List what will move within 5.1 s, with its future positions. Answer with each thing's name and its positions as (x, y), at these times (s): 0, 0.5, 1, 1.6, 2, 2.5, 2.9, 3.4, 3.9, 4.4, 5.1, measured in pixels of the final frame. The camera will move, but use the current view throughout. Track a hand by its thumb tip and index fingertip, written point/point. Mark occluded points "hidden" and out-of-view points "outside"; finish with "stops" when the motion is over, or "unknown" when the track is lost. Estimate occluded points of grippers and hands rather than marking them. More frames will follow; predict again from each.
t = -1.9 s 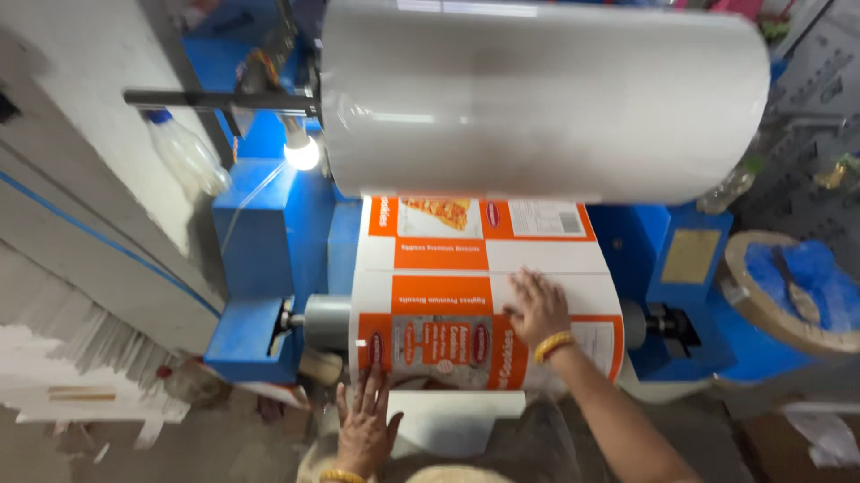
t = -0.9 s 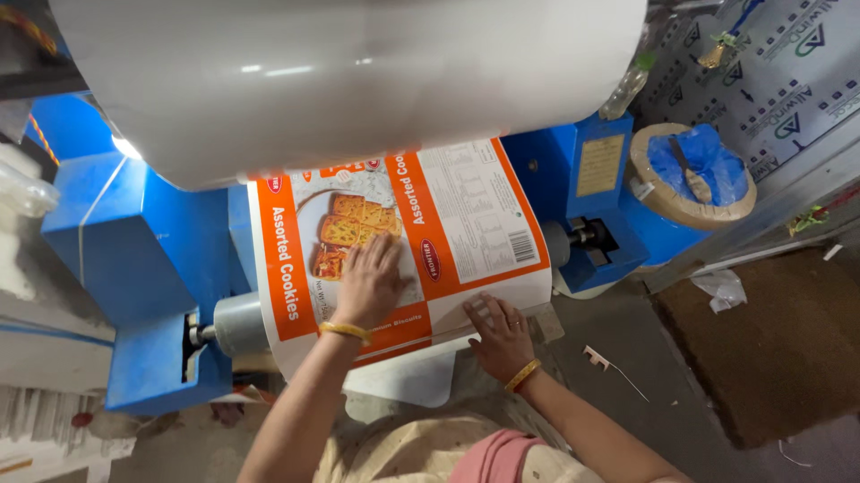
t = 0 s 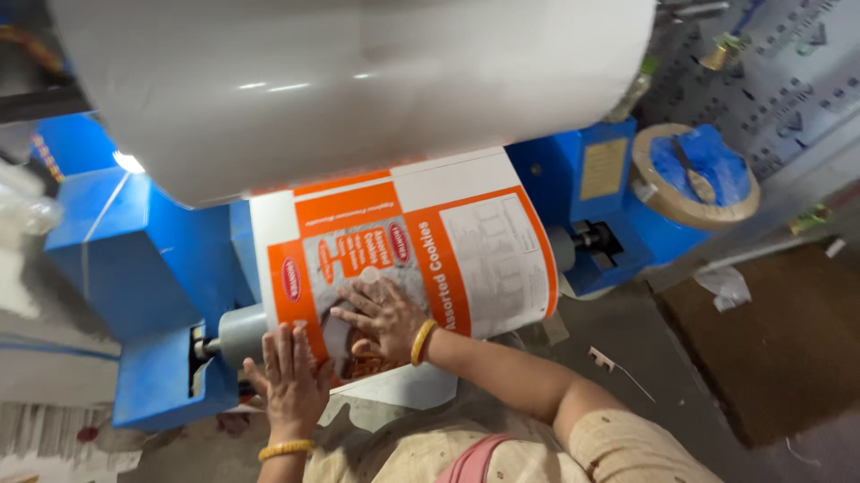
left hand: (331, 360)/(298, 329) (346, 403)/(328, 378) (437, 326)/(435, 293) (297, 292)/(272, 265) (302, 351)/(268, 319) (314, 393)/(287, 366) (363, 353)/(349, 329) (412, 298)/(401, 263) (310, 314)/(283, 284) (334, 370)/(307, 342) (375, 363)/(358, 332)
right hand: (354, 346)/(338, 303) (423, 232)/(428, 198) (451, 260)/(449, 226) (460, 319)/(458, 284) (389, 333)/(379, 292) (425, 215)/(433, 186) (448, 256)/(452, 223) (464, 326)/(468, 286) (457, 329)/(453, 297) (394, 267)/(396, 230) (440, 254)/(444, 218)

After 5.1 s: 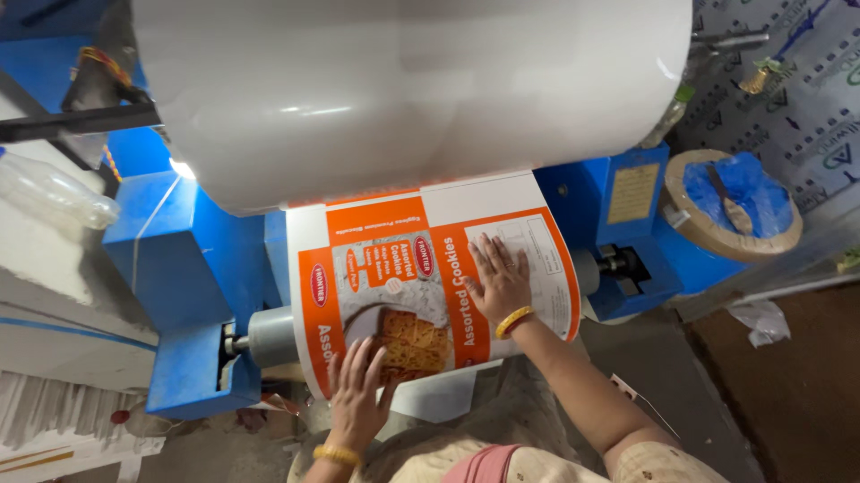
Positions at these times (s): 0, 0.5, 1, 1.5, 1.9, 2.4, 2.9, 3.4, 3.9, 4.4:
left hand: (395, 382)/(381, 349) (439, 295)/(431, 261) (337, 303)/(316, 279) (352, 358)/(331, 329) (346, 408)/(334, 381) (435, 349)/(437, 320) (397, 285)/(387, 255) (339, 335)/(317, 304) (343, 388)/(325, 363) (355, 409)/(344, 388)
right hand: (465, 279)/(471, 245) (477, 338)/(483, 298) (473, 373)/(464, 341) (417, 297)/(414, 259) (479, 246)/(489, 220) (499, 295)/(498, 266) (508, 346)/(512, 318) (448, 353)/(444, 318) (426, 270)/(431, 237) (505, 261)/(516, 236)

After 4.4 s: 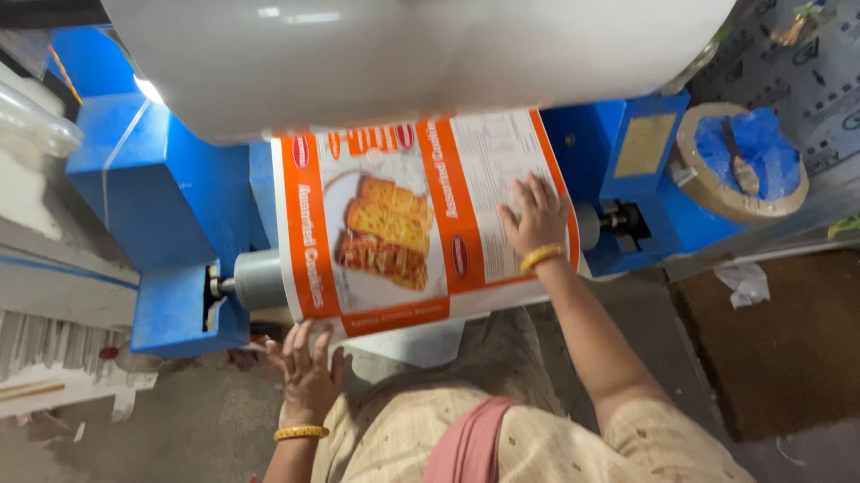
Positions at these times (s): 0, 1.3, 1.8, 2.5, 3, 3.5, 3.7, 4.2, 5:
roll of orange and white printed cookie packaging sheet: (425, 228) (415, 212) (427, 223) (425, 215) (418, 221) (423, 220) (422, 223) (429, 222) (421, 221)
left hand: (340, 350)/(329, 329) (421, 235)/(410, 199) (334, 253)/(310, 224) (345, 332)/(328, 301) (388, 321)/(382, 294) (428, 223)/(420, 191) (353, 212)/(333, 184) (336, 278)/(308, 246) (331, 351)/(323, 337)
right hand: (502, 208)/(515, 181) (487, 298)/(488, 255) (480, 288)/(488, 245) (458, 165)/(468, 136) (519, 188)/(531, 164) (529, 250)/(550, 222) (527, 271)/(550, 241) (389, 291)/(388, 244) (492, 165)/(504, 140)

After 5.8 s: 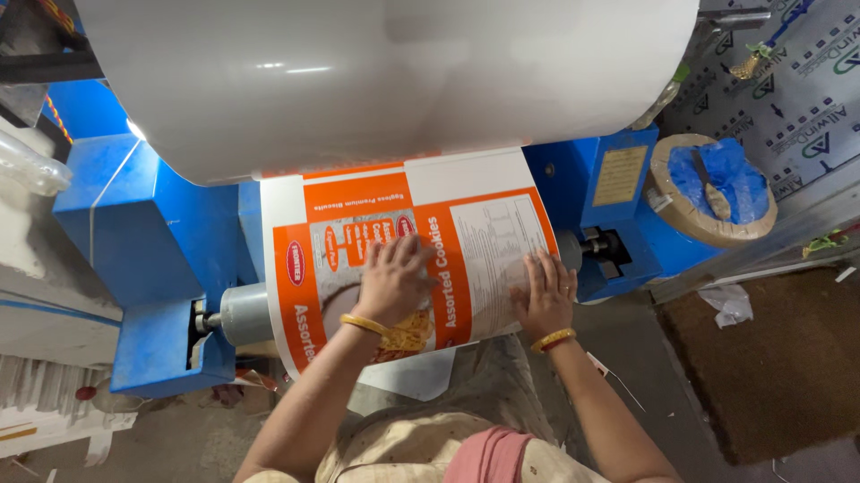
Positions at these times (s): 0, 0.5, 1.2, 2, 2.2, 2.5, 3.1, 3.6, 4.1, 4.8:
left hand: (434, 283)/(429, 246) (304, 285)/(282, 261) (301, 357)/(294, 349) (439, 337)/(440, 309) (449, 311)/(452, 277) (376, 250)/(365, 220) (318, 303)/(293, 274) (316, 363)/(304, 341) (411, 354)/(411, 324) (327, 278)/(307, 248)
right hand: (512, 289)/(530, 257) (500, 318)/(512, 289) (427, 238)/(437, 205) (509, 264)/(508, 239) (507, 291)/(508, 263) (504, 326)/(513, 296) (430, 313)/(427, 278) (450, 226)/(455, 198) (471, 271)/(478, 239) (492, 325)/(498, 293)

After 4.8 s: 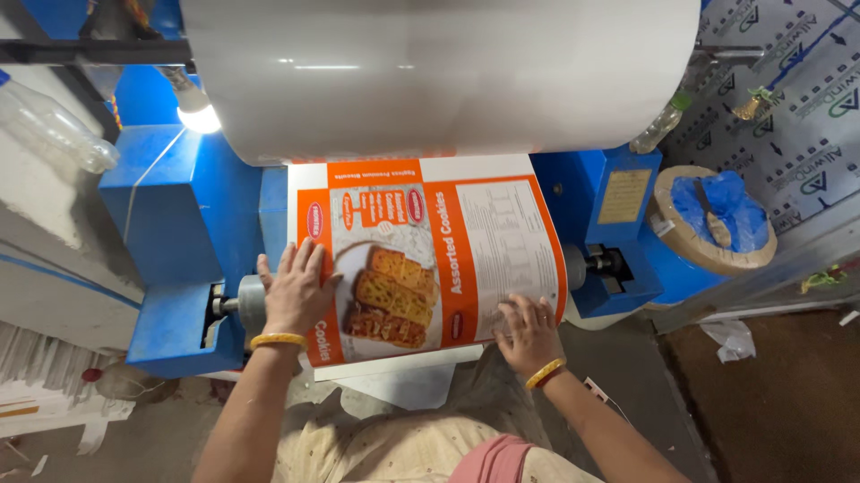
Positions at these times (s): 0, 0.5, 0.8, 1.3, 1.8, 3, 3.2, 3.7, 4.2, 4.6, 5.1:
left hand: (341, 275)/(323, 246) (340, 338)/(320, 299) (352, 377)/(331, 337) (347, 390)/(332, 358) (355, 383)/(343, 356) outside outside outside (449, 332)/(447, 284) (413, 253)/(402, 218) (335, 275)/(306, 243)
right hand: (497, 330)/(504, 298) (475, 277)/(494, 242) (424, 328)/(424, 286) (457, 283)/(459, 250) (475, 250)/(484, 223) (452, 303)/(468, 262) (455, 306)/(469, 261) (465, 313)/(475, 272) (455, 300)/(478, 255) (472, 336)/(488, 293) (427, 345)/(428, 303)

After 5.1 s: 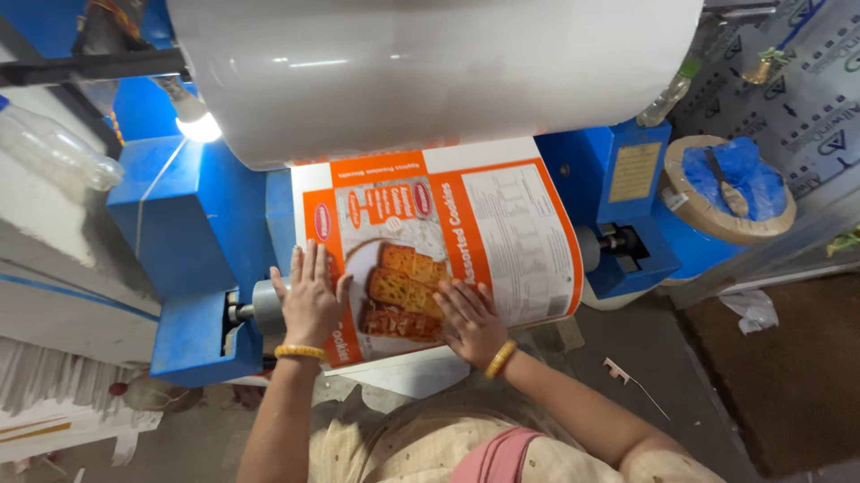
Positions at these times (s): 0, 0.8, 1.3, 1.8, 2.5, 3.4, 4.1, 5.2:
roll of orange and white printed cookie packaging sheet: (437, 255) (434, 256) (430, 252) (424, 255) (431, 225) (444, 251) (429, 265) (435, 255)
left hand: (348, 274)/(318, 245) (352, 365)/(334, 340) (446, 328)/(446, 293) (378, 256)/(363, 229) (331, 307)/(305, 273) (366, 409)/(338, 368) (472, 334)/(469, 295) (346, 353)/(312, 321)
right hand: (443, 337)/(440, 296) (506, 230)/(517, 204) (518, 282)/(536, 250) (526, 338)/(536, 306) (439, 311)/(436, 275) (481, 225)/(488, 195) (515, 292)/(531, 257) (417, 331)/(417, 282)

